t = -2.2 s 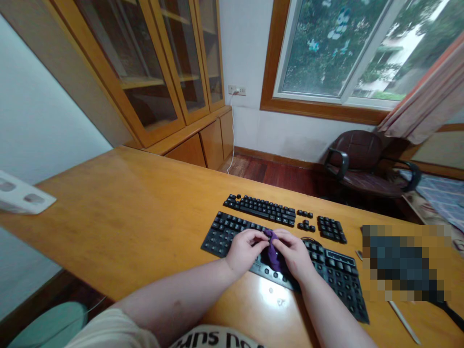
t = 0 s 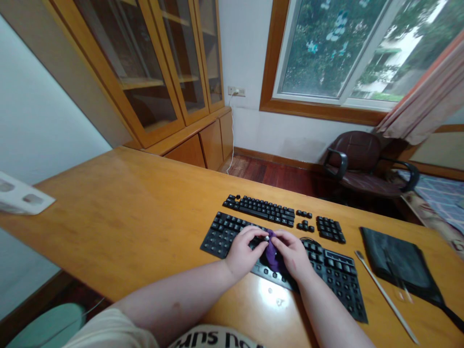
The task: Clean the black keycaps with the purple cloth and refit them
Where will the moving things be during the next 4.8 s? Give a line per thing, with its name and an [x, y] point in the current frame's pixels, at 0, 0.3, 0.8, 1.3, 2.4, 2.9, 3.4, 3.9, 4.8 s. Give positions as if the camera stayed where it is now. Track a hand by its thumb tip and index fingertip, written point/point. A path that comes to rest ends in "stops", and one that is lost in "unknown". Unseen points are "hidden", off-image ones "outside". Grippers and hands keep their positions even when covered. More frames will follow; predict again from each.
black keycap: [267, 238] [264, 235] [265, 237] [266, 236] [247, 225] [224, 219] [225, 224] [220, 226] [221, 228]
left hand: [265, 242]/[268, 237] [263, 240]/[265, 231] [264, 241]/[265, 236] [265, 241]/[265, 235] [246, 229]/[247, 223] [223, 221]/[227, 217] [225, 228]/[229, 220] [227, 232]/[226, 226] [231, 239]/[228, 229]

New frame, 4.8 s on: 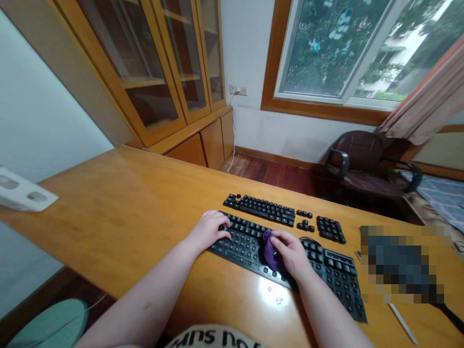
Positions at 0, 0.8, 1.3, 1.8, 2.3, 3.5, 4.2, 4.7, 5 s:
black keycap: hidden hidden hidden hidden hidden [245, 197] [265, 228] [268, 233] [270, 235]
left hand: [232, 237]/[229, 228] [227, 227]/[227, 203] [229, 202]/[230, 197] [239, 192]/[239, 195] [240, 197]/[240, 196] [246, 196]/[247, 195] [265, 231]/[263, 225] [269, 238]/[266, 235] [271, 239]/[268, 236]
right hand: [271, 238]/[268, 238] [271, 238]/[268, 239] [271, 238]/[268, 239] [271, 238]/[269, 239] [271, 238]/[269, 239] [271, 238]/[268, 239] [275, 234]/[270, 228] [271, 239]/[266, 233] [273, 239]/[270, 239]

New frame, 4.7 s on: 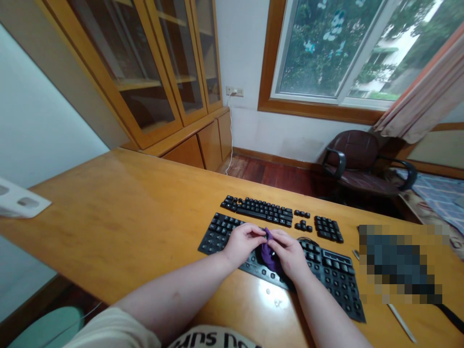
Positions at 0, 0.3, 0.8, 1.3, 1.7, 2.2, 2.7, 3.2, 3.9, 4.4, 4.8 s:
purple cloth: [267, 251] [269, 251] [269, 252] [271, 247] [268, 250] [271, 250] [268, 251] [270, 250] stops
black keycap: [265, 235] [267, 237] [268, 236] [266, 232] [267, 236] [267, 235] [265, 231] [265, 237] [268, 238] [228, 227] [228, 232]
left hand: [267, 240]/[264, 236] [269, 241]/[266, 237] [268, 240]/[266, 237] [268, 238]/[268, 229] [267, 239]/[266, 235] [269, 240]/[268, 233] [267, 239]/[265, 225] [266, 242]/[266, 229] [268, 244]/[270, 231] [227, 230]/[231, 222] [231, 235]/[231, 231]
right hand: [268, 241]/[263, 235] [271, 241]/[268, 240] [271, 239]/[266, 239] [273, 237]/[271, 230] [270, 240]/[268, 236] [273, 238]/[271, 237] [270, 240]/[267, 235] [270, 241]/[268, 235] stops

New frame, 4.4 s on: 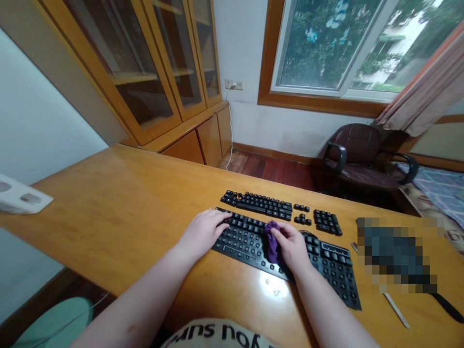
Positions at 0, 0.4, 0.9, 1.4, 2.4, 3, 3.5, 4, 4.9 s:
left hand: [227, 224]/[231, 216] [231, 229]/[231, 225] [232, 230]/[232, 225] [232, 229]/[234, 226] [231, 239]/[232, 230] [238, 185]/[238, 185] [242, 194]/[242, 194] [241, 186]/[242, 187] [227, 185]/[230, 181]

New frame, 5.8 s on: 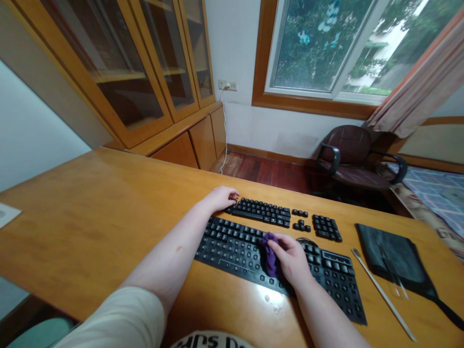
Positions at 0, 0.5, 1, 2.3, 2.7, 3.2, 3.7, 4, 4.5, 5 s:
black keycap: hidden hidden hidden [232, 195] [228, 184] [257, 235] [260, 239] [263, 243] [265, 241] [261, 241]
left hand: [235, 202]/[239, 197] [240, 197]/[242, 196] [239, 196]/[242, 195] [232, 195]/[235, 195] [228, 184]/[232, 183] [253, 235]/[251, 231] [262, 240]/[258, 239] [266, 243]/[260, 244] [266, 241]/[259, 241] [264, 249]/[257, 243]
right hand: [268, 241]/[266, 238] [268, 241]/[265, 238] [268, 241]/[266, 238] [268, 242]/[266, 238] [269, 242]/[266, 238] [278, 237]/[274, 229] [268, 246]/[266, 239] [268, 247]/[266, 244] [271, 242]/[268, 240] [266, 248]/[264, 243]

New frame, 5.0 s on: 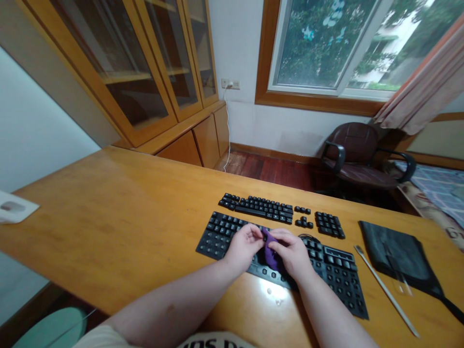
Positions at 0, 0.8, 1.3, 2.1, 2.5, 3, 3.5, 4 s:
black keycap: [263, 236] [264, 240] [264, 235] [258, 230] [226, 209] [236, 232] stops
left hand: [266, 243]/[260, 237] [262, 243]/[259, 251] [262, 239]/[265, 236] [257, 230]/[255, 226] [229, 215]/[229, 204] [232, 238]/[244, 228] stops

